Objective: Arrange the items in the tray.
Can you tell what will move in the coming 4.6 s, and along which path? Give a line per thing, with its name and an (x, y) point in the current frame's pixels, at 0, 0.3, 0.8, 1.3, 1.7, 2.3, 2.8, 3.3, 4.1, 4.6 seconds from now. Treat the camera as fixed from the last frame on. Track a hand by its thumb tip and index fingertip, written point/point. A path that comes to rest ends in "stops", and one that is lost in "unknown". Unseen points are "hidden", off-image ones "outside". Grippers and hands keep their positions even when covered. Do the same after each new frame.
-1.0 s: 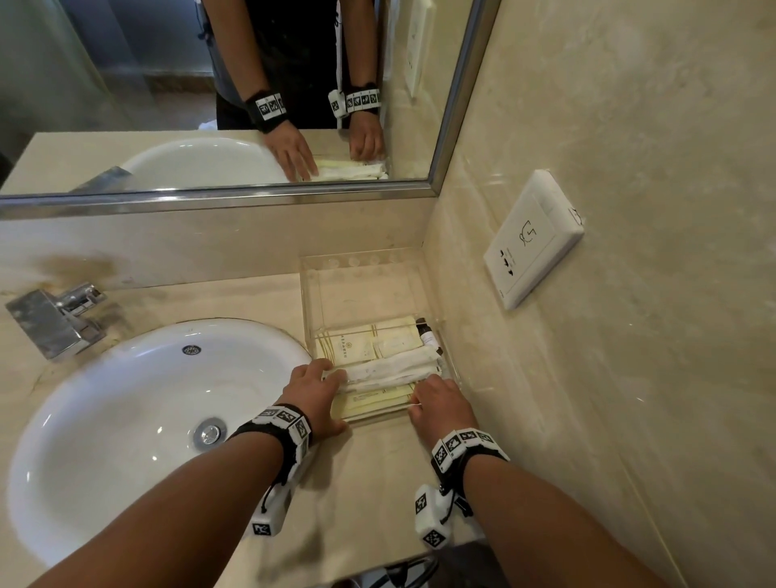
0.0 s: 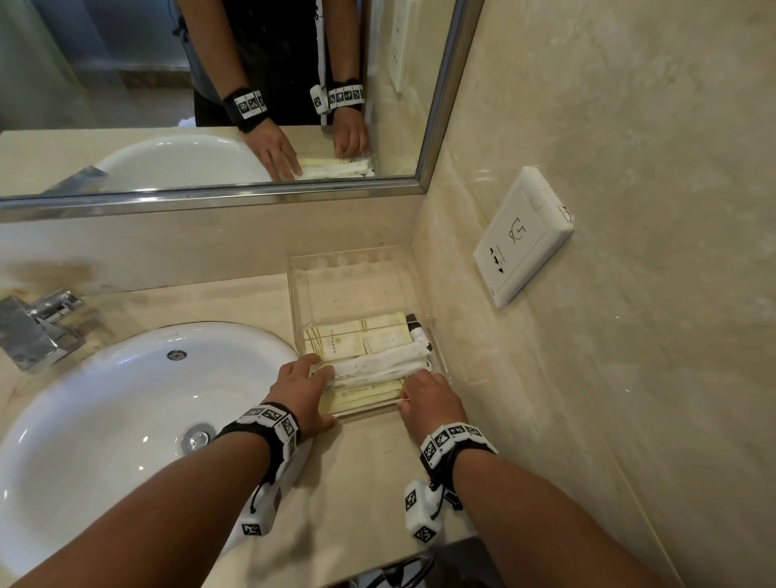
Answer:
clear plastic tray of toiletries: (369, 364) (367, 357) (365, 348) (364, 344) (362, 339) (361, 330) (360, 325) (358, 319) (355, 305) (354, 296)
left hand: (339, 421)/(331, 368) (339, 413)/(334, 360) (338, 407)/(339, 358) (336, 405)/(338, 356) (334, 397)/(332, 353) (324, 384)/(326, 350) (325, 376)/(327, 342) (317, 367)/(328, 340) (311, 347)/(333, 317) (306, 342)/(327, 319)
right hand: (400, 395)/(402, 392) (399, 390)/(399, 389) (400, 387)/(409, 338) (400, 381)/(407, 333) (399, 375)/(403, 331) (394, 367)/(398, 332) (396, 361)/(393, 326) (394, 353)/(390, 329) (390, 341)/(389, 310) (394, 330)/(386, 321)

